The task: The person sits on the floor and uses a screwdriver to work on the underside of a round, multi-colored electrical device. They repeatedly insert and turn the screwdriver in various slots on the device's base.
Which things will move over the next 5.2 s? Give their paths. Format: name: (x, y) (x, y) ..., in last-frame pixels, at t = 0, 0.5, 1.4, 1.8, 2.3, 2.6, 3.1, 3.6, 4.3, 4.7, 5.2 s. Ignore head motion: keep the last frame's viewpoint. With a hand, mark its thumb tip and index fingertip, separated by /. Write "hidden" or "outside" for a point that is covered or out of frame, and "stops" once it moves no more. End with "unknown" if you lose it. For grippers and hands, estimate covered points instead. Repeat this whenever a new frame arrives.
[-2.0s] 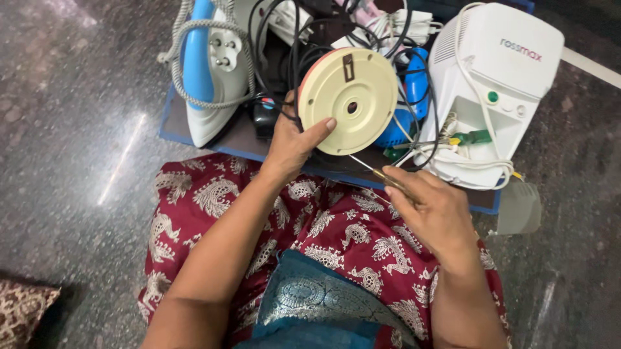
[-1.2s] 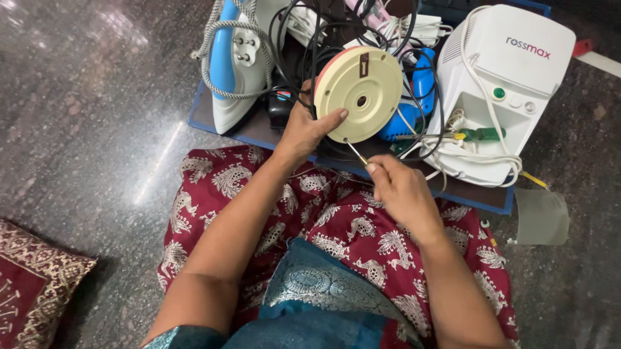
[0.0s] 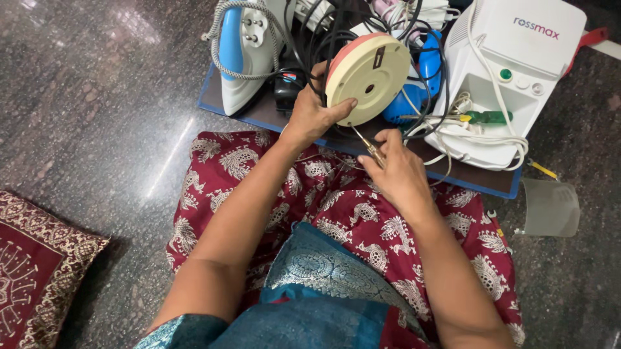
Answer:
amber-handled screwdriver: (372, 149) (375, 146) (369, 145) (369, 144) (367, 146) (364, 152) (362, 149) (370, 148) (418, 131) (416, 124) (418, 123)
right hand: (366, 152)/(377, 141) (376, 156)/(381, 139) (372, 157)/(376, 138) (371, 158)/(375, 138) (369, 153)/(373, 145) (358, 165)/(372, 147) (361, 154)/(365, 151) (375, 146)/(370, 152) (415, 141)/(423, 124) (418, 138)/(420, 119) (421, 135)/(420, 117)

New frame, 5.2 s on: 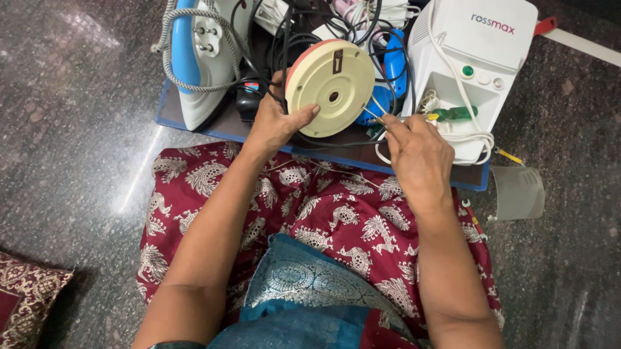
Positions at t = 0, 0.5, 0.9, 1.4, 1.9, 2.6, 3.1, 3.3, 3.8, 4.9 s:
amber-handled screwdriver: (383, 122) (384, 126) (393, 124) (328, 123) (327, 127) (334, 135) (332, 134) (330, 131) (335, 131) (348, 151)
left hand: (317, 110)/(303, 74) (317, 107)/(304, 73) (319, 112)/(303, 73) (322, 117)/(307, 76) (320, 117)/(304, 76) (326, 121)/(309, 80) (325, 121)/(312, 84) (325, 121)/(312, 84) (324, 119)/(307, 80) (320, 101)/(302, 75)
right hand: (388, 134)/(385, 117) (382, 130)/(388, 124) (390, 133)/(399, 114) (337, 143)/(335, 117) (325, 140)/(335, 127) (336, 148)/(346, 133) (335, 150)/(339, 128) (337, 151)/(335, 126) (335, 140)/(338, 128) (351, 163)/(352, 142)

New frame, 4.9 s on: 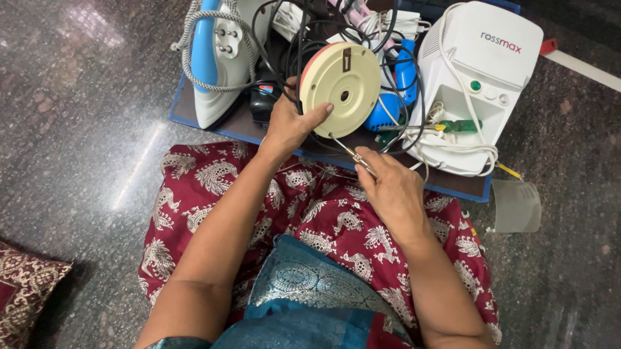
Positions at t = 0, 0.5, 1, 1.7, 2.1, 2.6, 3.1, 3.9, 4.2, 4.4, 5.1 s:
round cream and red extension cord reel: (341, 90) (338, 92) (338, 90) (339, 92) (339, 93) (339, 93) (340, 94) (350, 96) (353, 95) (353, 97) (319, 82)
amber-handled screwdriver: (355, 156) (357, 156) (350, 154) (352, 154) (352, 154) (351, 156) (350, 161) (357, 157) (355, 158) (359, 163) (383, 135)
left hand: (330, 108)/(313, 82) (328, 108)/(312, 82) (328, 107)/(313, 82) (329, 108)/(313, 82) (329, 109)/(313, 84) (329, 109)/(312, 82) (331, 114)/(312, 84) (338, 120)/(321, 86) (340, 120)/(323, 84) (339, 123)/(323, 87) (303, 101)/(290, 68)
right hand: (358, 168)/(359, 147) (362, 168)/(361, 149) (356, 169)/(355, 147) (359, 168)/(357, 147) (358, 169)/(356, 148) (356, 170)/(356, 149) (348, 169)/(359, 159) (355, 163)/(363, 151) (360, 163)/(363, 161) (365, 155)/(360, 163) (386, 146)/(392, 127)

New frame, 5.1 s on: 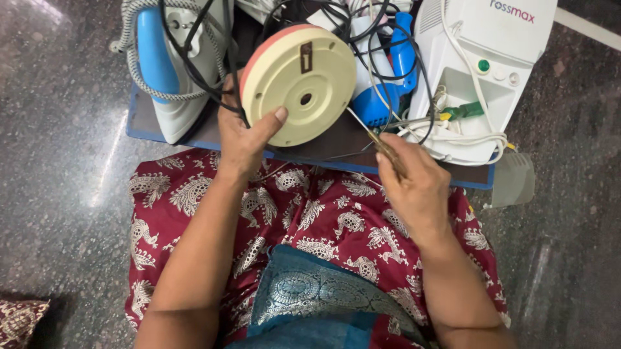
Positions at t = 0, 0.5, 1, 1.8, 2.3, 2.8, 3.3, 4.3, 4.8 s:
round cream and red extension cord reel: (299, 86) (298, 92) (302, 95) (311, 100) (311, 102) (319, 99) (324, 103) (313, 97) (299, 88)
amber-handled screwdriver: (379, 143) (379, 146) (372, 143) (374, 145) (373, 145) (374, 140) (373, 141) (368, 151) (417, 153)
left hand: (283, 112)/(262, 71) (278, 106)/(264, 72) (283, 111)/(268, 75) (294, 119)/(282, 83) (296, 122)/(281, 86) (309, 128)/(285, 85) (312, 135)/(294, 88) (301, 129)/(283, 85) (277, 105)/(273, 78)
right hand: (383, 156)/(390, 135) (379, 154)/(386, 135) (376, 159)/(378, 138) (382, 162)/(382, 142) (383, 161)/(380, 141) (378, 142)/(377, 137) (372, 152)/(374, 142) (374, 136)/(348, 145) (430, 137)/(398, 144)

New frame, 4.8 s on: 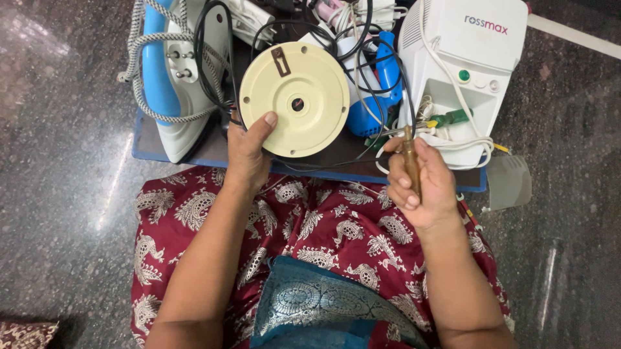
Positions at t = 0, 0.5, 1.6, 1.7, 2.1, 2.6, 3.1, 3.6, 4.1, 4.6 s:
round cream and red extension cord reel: (294, 100) (295, 104) (310, 115) (315, 114) (314, 109) (322, 121) (317, 123) (322, 126) (330, 130) (330, 128)
amber-handled screwdriver: (409, 157) (374, 141) (370, 150) (369, 148) (369, 153) (381, 135) (390, 140) (381, 131) (389, 141) (383, 135)
left hand: (273, 117)/(269, 92) (275, 121)/(269, 94) (302, 143)/(284, 103) (302, 144)/(284, 103) (307, 147)/(280, 105) (312, 152)/(293, 110) (302, 144)/(287, 106) (309, 149)/(295, 109) (318, 162)/(303, 115) (320, 161)/(304, 114)
right hand: (421, 141)/(391, 149) (381, 157)/(383, 133) (373, 162)/(372, 141) (371, 159)/(372, 140) (378, 148)/(356, 153) (383, 150)/(390, 122) (387, 147)/(396, 126) (383, 146)/(389, 122) (401, 141)/(385, 144) (385, 150)/(393, 137)

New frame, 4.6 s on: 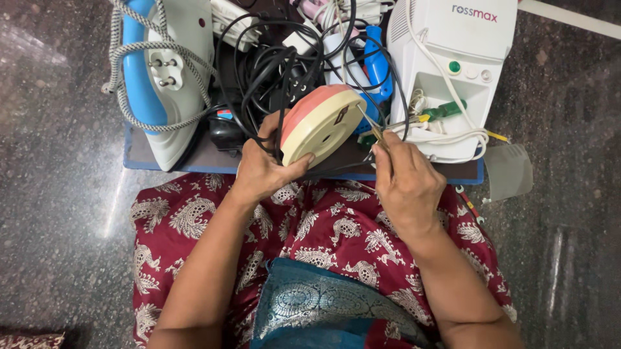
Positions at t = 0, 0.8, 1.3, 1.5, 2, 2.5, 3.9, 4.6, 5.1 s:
round cream and red extension cord reel: (322, 126) (321, 126) (327, 126) (330, 127) (333, 130) (331, 131) (309, 111) (307, 107) (305, 106)
amber-handled screwdriver: (377, 133) (385, 141) (339, 167) (340, 174) (343, 178) (353, 180) (328, 185) (333, 187) (338, 185)
left hand: (313, 162)/(294, 112) (313, 154)/(290, 107) (319, 156)/(295, 111) (322, 159)/(295, 110) (325, 164)/(297, 115) (321, 162)/(296, 113) (303, 141)/(276, 104) (301, 135)/(274, 101) (299, 136)/(275, 103)
right hand: (380, 149)/(388, 135) (391, 155)/(382, 143) (345, 178)/(343, 154) (345, 187)/(344, 160) (349, 196)/(349, 167) (361, 173)/(340, 191) (340, 204)/(334, 181) (329, 199)/(333, 180) (340, 178)/(327, 188)

